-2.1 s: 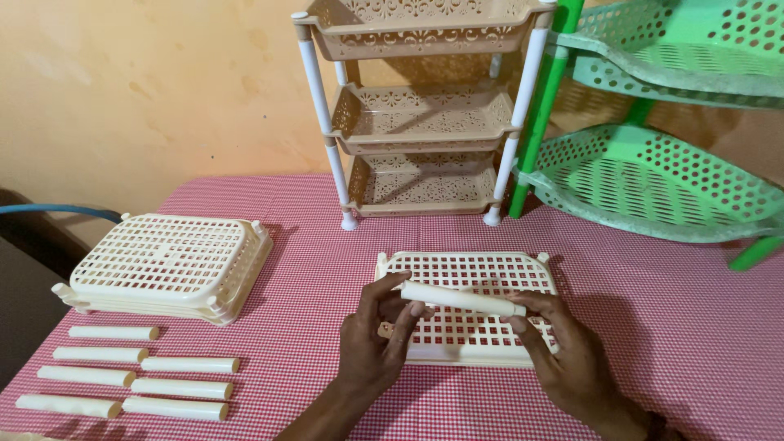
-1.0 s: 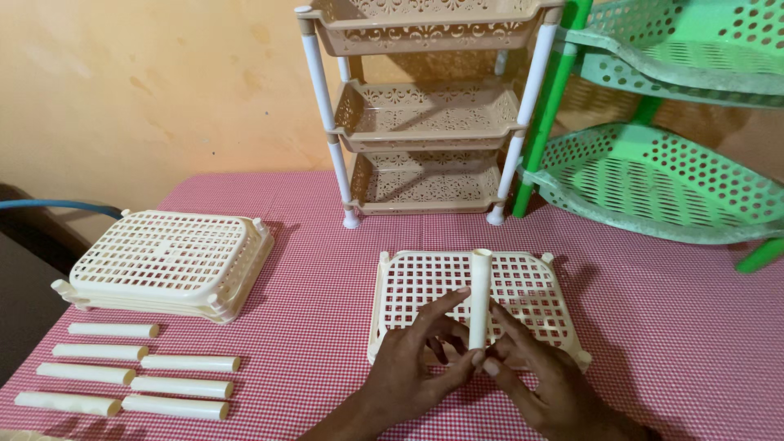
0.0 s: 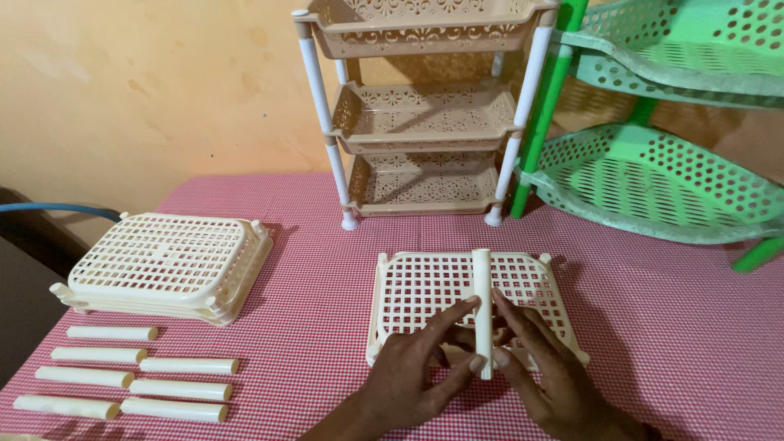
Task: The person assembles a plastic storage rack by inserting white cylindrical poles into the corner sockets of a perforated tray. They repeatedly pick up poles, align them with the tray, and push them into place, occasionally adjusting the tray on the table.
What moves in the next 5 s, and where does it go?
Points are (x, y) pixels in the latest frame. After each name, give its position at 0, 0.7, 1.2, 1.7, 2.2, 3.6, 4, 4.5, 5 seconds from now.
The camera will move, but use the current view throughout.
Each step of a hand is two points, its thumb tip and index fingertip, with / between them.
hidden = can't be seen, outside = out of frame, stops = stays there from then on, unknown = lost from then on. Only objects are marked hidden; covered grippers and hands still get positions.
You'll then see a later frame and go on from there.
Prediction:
white cylindrical pole: (483, 314) (487, 306) (498, 312) (483, 302) (473, 301) (481, 324) (485, 323) (485, 320) (511, 324)
left hand: (480, 364)/(477, 299) (479, 364)/(480, 306) (466, 352)/(469, 315) (437, 311)/(432, 291) (419, 294)/(407, 272) (478, 357)/(474, 303) (484, 370)/(479, 302) (486, 383)/(476, 297) (481, 376)/(490, 322)
right hand: (496, 356)/(493, 296) (499, 356)/(504, 293) (535, 319)/(544, 272) (535, 318)/(532, 291) (513, 334)/(517, 315) (492, 361)/(493, 301) (498, 361)/(497, 298) (495, 363)/(495, 304) (507, 356)/(514, 316)

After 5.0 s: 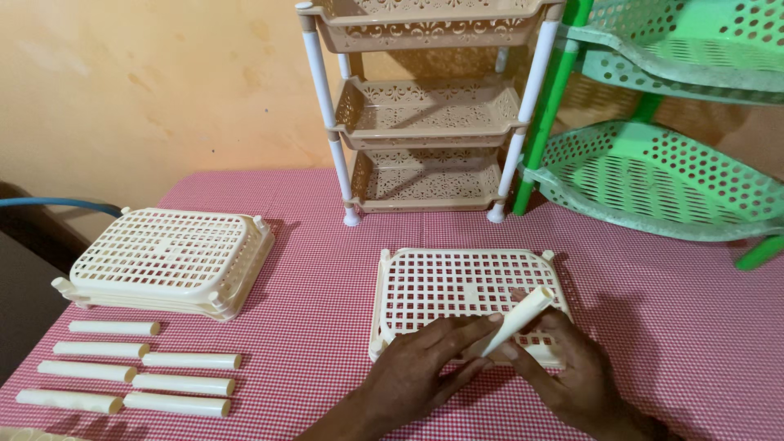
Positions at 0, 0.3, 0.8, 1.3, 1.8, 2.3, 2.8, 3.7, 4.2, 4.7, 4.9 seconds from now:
white cylindrical pole: (514, 322) (519, 345) (490, 326) (493, 321) (492, 322) (494, 323) (506, 344) (494, 318) (487, 321) (416, 338) (338, 352)
left hand: (485, 373)/(494, 319) (485, 360)/(489, 332) (486, 360)/(487, 305) (488, 368)/(485, 305) (485, 364)/(478, 303) (485, 365)/(479, 308) (483, 362)/(483, 330) (442, 319)/(442, 300) (436, 324)/(436, 314) (361, 339)/(353, 318) (281, 356)/(279, 335)
right hand: (510, 354)/(518, 314) (517, 367)/(514, 333) (513, 353)/(495, 333) (511, 346)/(509, 311) (511, 346)/(505, 305) (510, 349)/(505, 304) (505, 364)/(501, 335) (522, 343)/(525, 321) (514, 342)/(517, 314) (454, 358)/(449, 320) (378, 373)/(368, 344)

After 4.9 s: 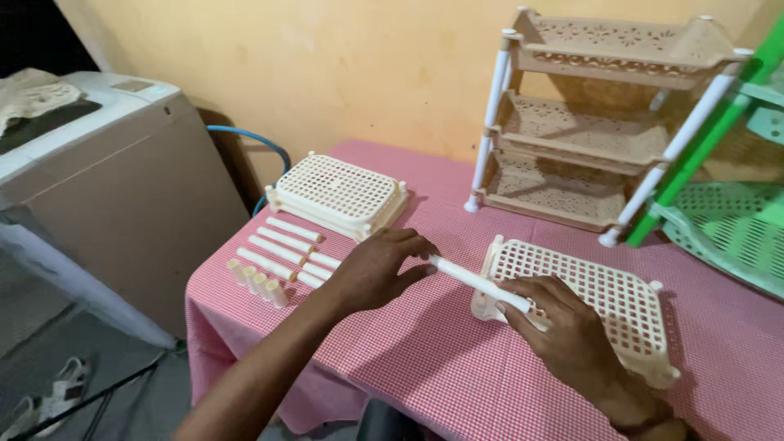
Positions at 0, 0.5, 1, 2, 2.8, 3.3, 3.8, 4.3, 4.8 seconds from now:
white cylindrical pole: (479, 283) (389, 250) (355, 248) (348, 255) stops
left hand: (433, 272)/(431, 259) (335, 247)/(336, 226) (337, 284)/(319, 246) (351, 273)/(333, 253) (351, 273)/(333, 253) (346, 271)/(330, 245) (409, 276)/(390, 235) (544, 318)/(525, 263) (542, 343)/(506, 255)
right hand: (501, 312)/(499, 287) (402, 272)/(400, 252) (365, 261)/(367, 246) (355, 264)/(359, 253) (357, 259)/(360, 254) (356, 264)/(364, 233) (431, 278)/(446, 232) (603, 332)/(640, 288) (602, 358)/(652, 285)

